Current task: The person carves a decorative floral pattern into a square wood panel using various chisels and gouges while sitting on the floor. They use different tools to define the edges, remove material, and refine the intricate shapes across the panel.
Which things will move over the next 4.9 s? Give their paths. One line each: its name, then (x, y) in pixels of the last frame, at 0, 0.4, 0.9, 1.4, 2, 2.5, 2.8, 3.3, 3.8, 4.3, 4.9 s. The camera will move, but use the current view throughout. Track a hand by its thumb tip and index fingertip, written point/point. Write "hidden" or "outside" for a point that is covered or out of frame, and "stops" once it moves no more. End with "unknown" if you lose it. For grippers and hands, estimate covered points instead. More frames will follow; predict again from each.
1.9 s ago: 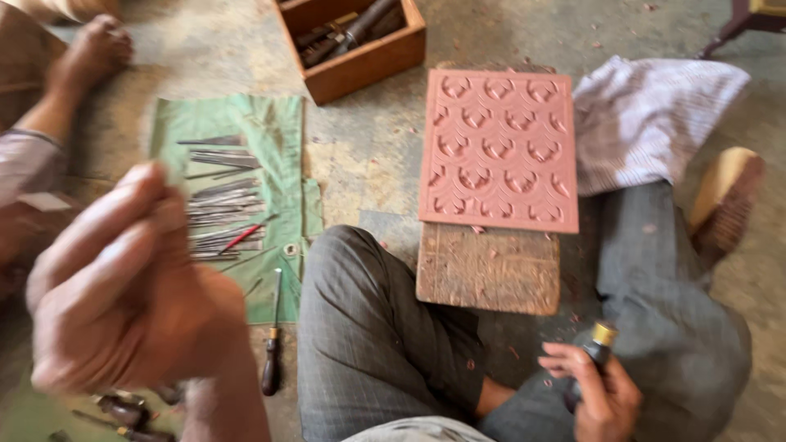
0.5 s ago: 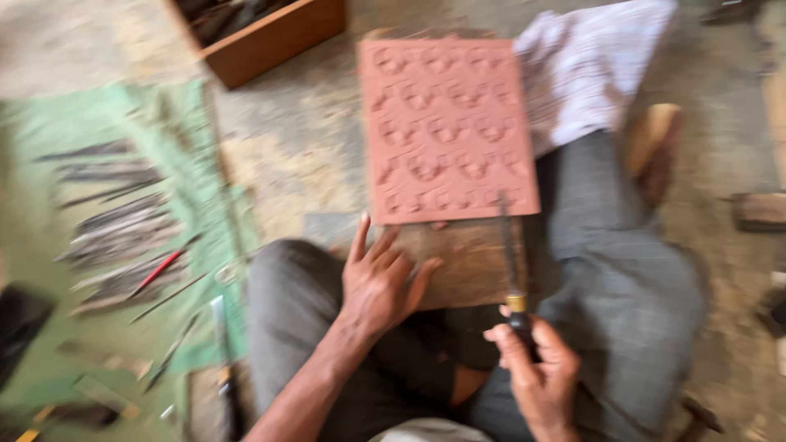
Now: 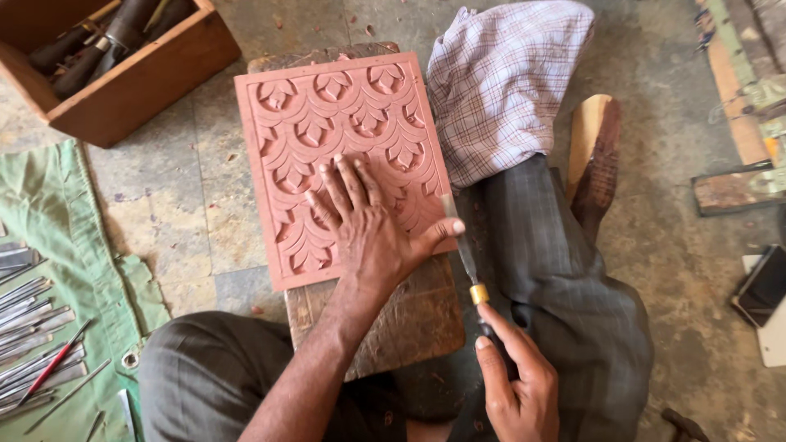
chisel with dark handle and brass ferrule: (479, 295) (478, 297) (480, 291) (481, 285) (485, 283) (488, 277) (483, 263) (482, 262) (483, 253) (479, 247) (476, 231)
left hand: (459, 232)/(355, 171) (461, 234)/(355, 164) (458, 231)/(355, 163) (460, 229)/(355, 162) (460, 228)/(354, 162) (462, 231)/(352, 162) (455, 215)/(347, 155) (455, 213)/(345, 149) (454, 206)/(336, 146) (450, 201)/(332, 143) (451, 187)/(326, 133)
right hand: (485, 342)/(487, 308) (487, 344)/(487, 313) (492, 340)/(492, 306) (491, 333)/(491, 300) (499, 328)/(496, 295) (503, 319)/(500, 286) (493, 302)/(491, 266) (497, 303)/(494, 269) (497, 293)/(494, 259) (496, 285)/(491, 253) (492, 271)/(488, 236)

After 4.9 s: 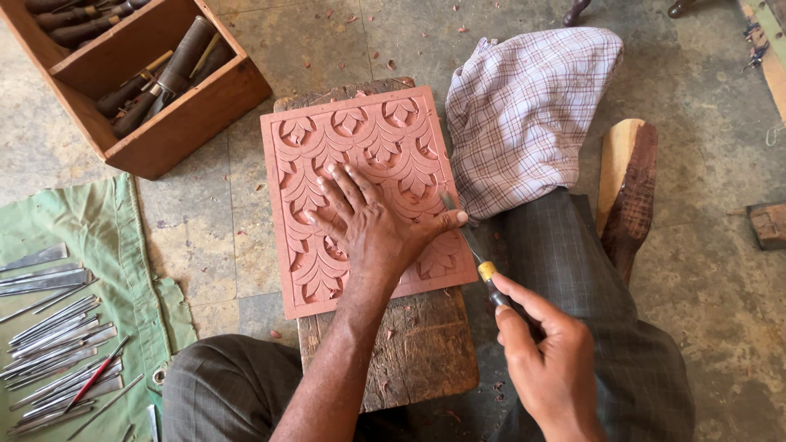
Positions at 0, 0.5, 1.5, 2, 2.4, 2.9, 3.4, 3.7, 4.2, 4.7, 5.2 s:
chisel with dark handle and brass ferrule: (486, 270) (478, 251) (473, 229) (475, 234) (475, 239) (466, 222) (477, 257) (480, 262) (473, 251) (473, 247) (472, 242)
left hand: (462, 223)/(340, 168) (455, 203)/(337, 158) (453, 192)/(338, 155) (455, 197)/(340, 157) (456, 201)/(343, 158) (451, 191)/(342, 155) (457, 211)/(343, 152) (457, 220)/(343, 151) (454, 210)/(341, 151) (453, 206)/(343, 150) (451, 202)/(343, 150)
right hand: (502, 313)/(499, 276) (491, 287)/(488, 253) (486, 262)/(481, 231) (488, 268)/(484, 235) (488, 275)/(485, 241) (478, 258)/(477, 224) (491, 295)/(490, 262) (494, 300)/(495, 267) (488, 287)/(488, 256) (489, 282)/(487, 252) (488, 276)/(486, 246)

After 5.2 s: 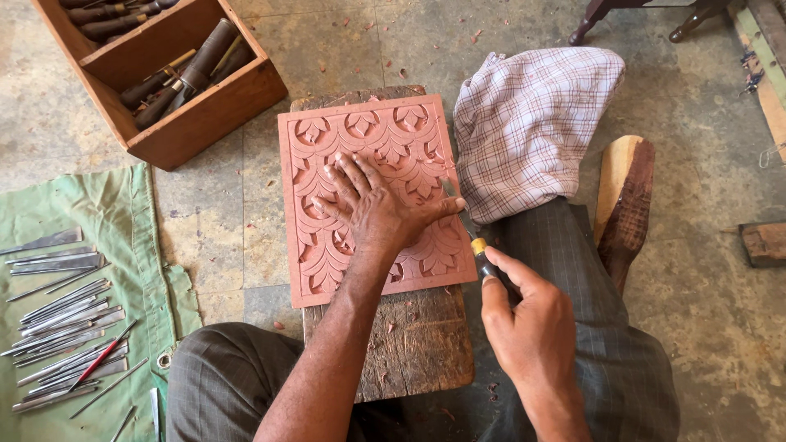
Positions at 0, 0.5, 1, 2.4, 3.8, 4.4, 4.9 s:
chisel with dark handle and brass ferrule: (479, 246) (478, 243) (471, 231) (476, 239) (470, 231) (507, 313) (497, 318)
left hand: (460, 208)/(359, 155) (460, 206)/(358, 155) (458, 197)/(355, 156) (458, 206)/(358, 160) (453, 200)/(355, 160) (464, 255)/(357, 203) (473, 263)/(355, 202)
right hand: (494, 279)/(492, 251) (489, 274)/(489, 247) (482, 263)/(481, 234) (489, 270)/(488, 243) (482, 258)/(479, 230) (521, 356)/(519, 322) (512, 358)/(511, 324)

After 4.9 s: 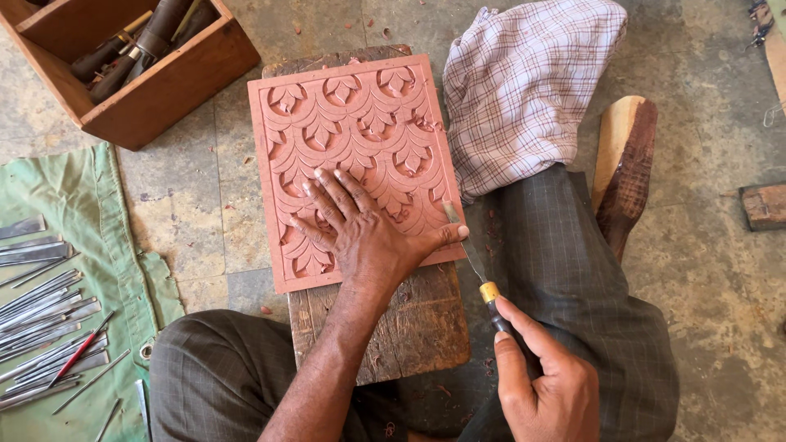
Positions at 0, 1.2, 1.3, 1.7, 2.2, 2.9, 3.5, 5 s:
chisel with dark handle and brass ferrule: (489, 292) (490, 293) (488, 293) (489, 293) (478, 275) (479, 274) (472, 260) (469, 240)
left hand: (463, 235)/(333, 174) (461, 236)/(334, 173) (460, 233)/(335, 173) (460, 236)/(333, 172) (457, 225)/(334, 170) (455, 223)/(335, 169) (451, 212)/(330, 168) (448, 197)/(320, 159)
right hand: (505, 334)/(504, 298) (504, 336)/(504, 299) (502, 334)/(503, 296) (502, 332)/(501, 295) (491, 316)/(492, 284) (493, 316)/(492, 283) (485, 297)/(484, 265) (481, 278)/(482, 245)

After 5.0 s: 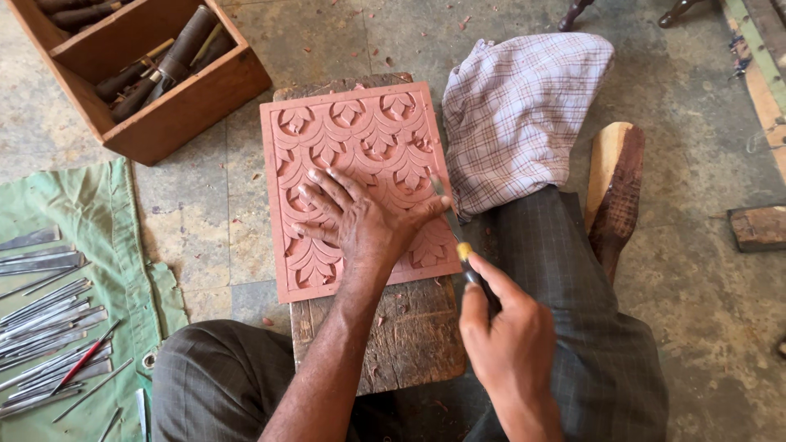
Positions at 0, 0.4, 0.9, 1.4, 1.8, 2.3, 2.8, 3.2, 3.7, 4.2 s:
chisel with dark handle and brass ferrule: (464, 250) (465, 250) (465, 243) (464, 236) (460, 230) (520, 280) (478, 285) (478, 276) (475, 267) (475, 260)
left hand: (445, 211)/(326, 174) (445, 208)/(327, 172) (447, 203)/(325, 169) (446, 200)/(326, 172) (440, 194)/(325, 172) (473, 260)/(446, 201) (458, 243)/(343, 186) (458, 236)/(345, 185) (456, 229)/(342, 185) (455, 222)/(344, 185)
right hand: (476, 286)/(477, 256) (478, 285)/(478, 255) (474, 274)/(476, 244) (476, 269)/(476, 241) (472, 255)/(471, 228) (533, 330)/(536, 295) (493, 325)/(492, 291) (493, 313)/(491, 281) (489, 304)/(487, 274) (488, 294)/(487, 263)

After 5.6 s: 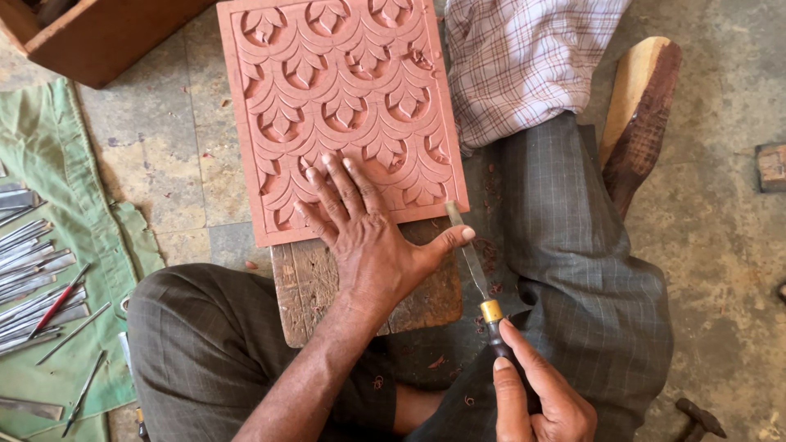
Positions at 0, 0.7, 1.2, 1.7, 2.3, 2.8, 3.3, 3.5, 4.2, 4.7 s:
chisel with dark handle and brass ferrule: (491, 311) (498, 305) (499, 305) (499, 304) (490, 302) (488, 291) (490, 286) (487, 279) (475, 248) (481, 257)
right hand: (503, 364)/(509, 329) (516, 362)/(517, 324) (518, 362)/(519, 325) (516, 357)/(517, 320) (505, 360)/(509, 320) (499, 342)/(501, 303) (503, 334)/(503, 295) (501, 330)/(503, 292) (489, 294)/(492, 261) (496, 302)/(498, 266)

